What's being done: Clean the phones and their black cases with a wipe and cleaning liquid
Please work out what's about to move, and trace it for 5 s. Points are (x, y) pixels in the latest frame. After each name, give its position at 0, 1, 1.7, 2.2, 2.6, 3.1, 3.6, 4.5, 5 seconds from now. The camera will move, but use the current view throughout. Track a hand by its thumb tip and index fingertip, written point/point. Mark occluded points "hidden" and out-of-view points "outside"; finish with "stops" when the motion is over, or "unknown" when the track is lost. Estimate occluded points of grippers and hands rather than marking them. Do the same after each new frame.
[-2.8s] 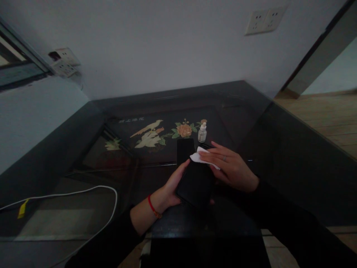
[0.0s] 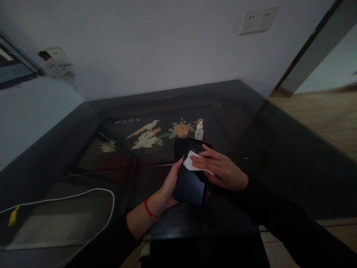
black phone case: (194, 176) (192, 171) (191, 172) (191, 169) (188, 165) (193, 178) (196, 181) (194, 165) (189, 161)
white wipe: (194, 162) (199, 153) (195, 162) (201, 155) (213, 149) (212, 148) (201, 148) (182, 193) (186, 177)
left hand: (184, 159)/(200, 163) (183, 157)/(201, 160) (182, 157)/(200, 159) (182, 156)/(199, 158) (182, 155)/(184, 147) (183, 157)/(207, 166) (188, 160)/(209, 166) (175, 155)/(202, 163) (173, 153)/(198, 157)
right hand: (205, 169)/(191, 164) (207, 164)/(195, 158) (205, 169)/(193, 164) (211, 163)/(198, 157) (220, 149)/(206, 147) (219, 152)/(203, 145) (210, 159)/(197, 150) (194, 200)/(181, 189) (195, 193)/(183, 181)

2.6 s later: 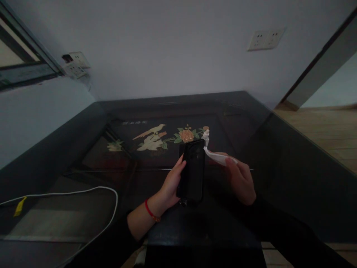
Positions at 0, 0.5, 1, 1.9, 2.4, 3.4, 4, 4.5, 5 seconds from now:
black phone case: (192, 171) (197, 184) (200, 188) (199, 171) (194, 167) (188, 173) (191, 178) (190, 175) (193, 175)
white wipe: (219, 157) (219, 156) (208, 156) (186, 198) (191, 182) (200, 183) (203, 181) (199, 183) (191, 181)
left hand: (187, 161)/(189, 152) (188, 163)/(211, 174) (193, 166)/(213, 174) (181, 160)/(207, 170) (178, 158)/(203, 164) (176, 156)/(200, 157) (177, 161)/(203, 161) (178, 160)/(203, 164) (178, 159)/(203, 166)
right hand: (226, 158)/(212, 154) (225, 160)/(210, 152) (216, 167)/(204, 157) (198, 207)/(185, 195) (199, 200)/(188, 187) (214, 191)/(200, 183) (217, 195)/(202, 184) (210, 192)/(199, 185) (199, 191)/(192, 184)

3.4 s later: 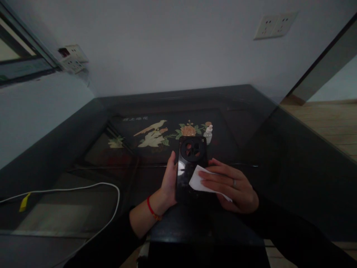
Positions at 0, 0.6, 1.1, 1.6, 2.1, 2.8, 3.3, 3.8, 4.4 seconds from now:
black phone case: (190, 170) (194, 175) (193, 172) (196, 172) (199, 170) (195, 174) (194, 175) (198, 167) (192, 171)
white wipe: (203, 181) (206, 179) (202, 180) (194, 178) (190, 185) (207, 197) (209, 191) (195, 182) (208, 203)
left hand: (178, 153)/(203, 154) (179, 157)/(206, 158) (180, 157)/(206, 161) (180, 156)/(206, 163) (176, 159)/(204, 165) (181, 157)/(211, 161) (182, 157)/(211, 161) (183, 159)/(205, 165) (180, 155)/(198, 153)
right hand: (218, 189)/(203, 180) (221, 193)/(205, 182) (214, 190)/(201, 183) (202, 189)/(194, 182) (199, 197)/(193, 190) (225, 209)/(205, 199) (222, 202)/(206, 194) (206, 195)/(196, 185) (223, 204)/(202, 191)

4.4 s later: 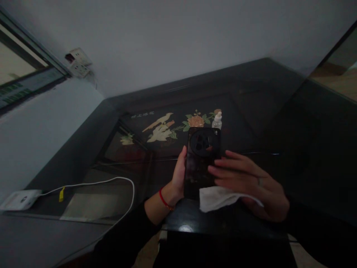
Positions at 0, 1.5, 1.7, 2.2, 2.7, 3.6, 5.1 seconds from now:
black phone case: (202, 163) (201, 155) (201, 157) (197, 160) (199, 164) hidden (210, 178)
white wipe: (220, 198) (202, 176) (201, 178) (210, 164) (216, 161) (218, 151) (214, 150)
left hand: (188, 147)/(208, 144) (187, 147)/(213, 150) (187, 148)/(214, 149) (187, 145)/(211, 146) (189, 147)/(212, 146) unknown
right hand: (238, 199)/(213, 184) (218, 183)/(202, 180) (217, 185)/(202, 180) (223, 177)/(210, 168) (230, 170)/(218, 161) (233, 161)/(218, 154) (228, 164)/(214, 155)

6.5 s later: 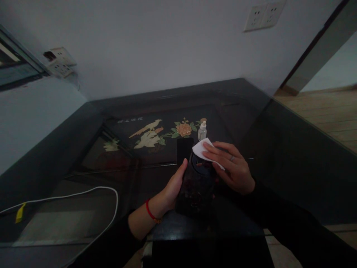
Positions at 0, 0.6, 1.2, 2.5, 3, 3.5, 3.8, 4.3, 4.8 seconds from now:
black phone case: (197, 181) (196, 182) (194, 178) (195, 180) (188, 172) (198, 185) (199, 190) (194, 172) (188, 167)
white wipe: (204, 150) (195, 161) (206, 149) (209, 146) (209, 159) (209, 148) (200, 162) (186, 188) (187, 186)
left hand: (188, 158)/(210, 161) (184, 156)/(204, 156) (179, 153)/(202, 154) (181, 155)/(206, 158) (174, 152)/(199, 153) (185, 157)/(208, 158) (189, 160)/(210, 162) (179, 155)/(204, 165) (174, 151)/(200, 155)
right hand: (214, 163)/(202, 154) (208, 171)/(196, 162) (214, 165)/(202, 156) (221, 156)/(207, 149) (223, 164)/(208, 159) (221, 157)/(207, 152) (211, 165)/(197, 160) (198, 198)/(189, 189) (199, 201)/(187, 189)

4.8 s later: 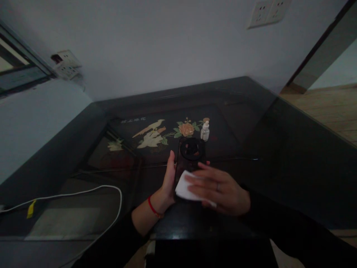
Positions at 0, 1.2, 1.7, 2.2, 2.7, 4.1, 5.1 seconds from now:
black phone case: (190, 167) (164, 163) (171, 159) (163, 156) stops
black smartphone: (186, 152) (186, 152) (186, 152) (191, 162) (186, 157) (193, 166) (205, 175)
white wipe: (189, 187) (212, 145) (208, 148) (204, 153) (211, 149) (201, 154) (218, 146)
left hand: (176, 152)/(202, 155) (174, 150)/(165, 140) (177, 150)/(173, 140) (185, 154)/(183, 145) (180, 148)/(180, 139) (183, 155)/(188, 146) (193, 160)/(201, 150)
right hand: (201, 202)/(189, 190) (214, 143)/(209, 142) (208, 146)/(203, 145) (206, 149)/(200, 149) (212, 146)/(208, 145) (214, 162)/(198, 151) (223, 148)/(211, 140)

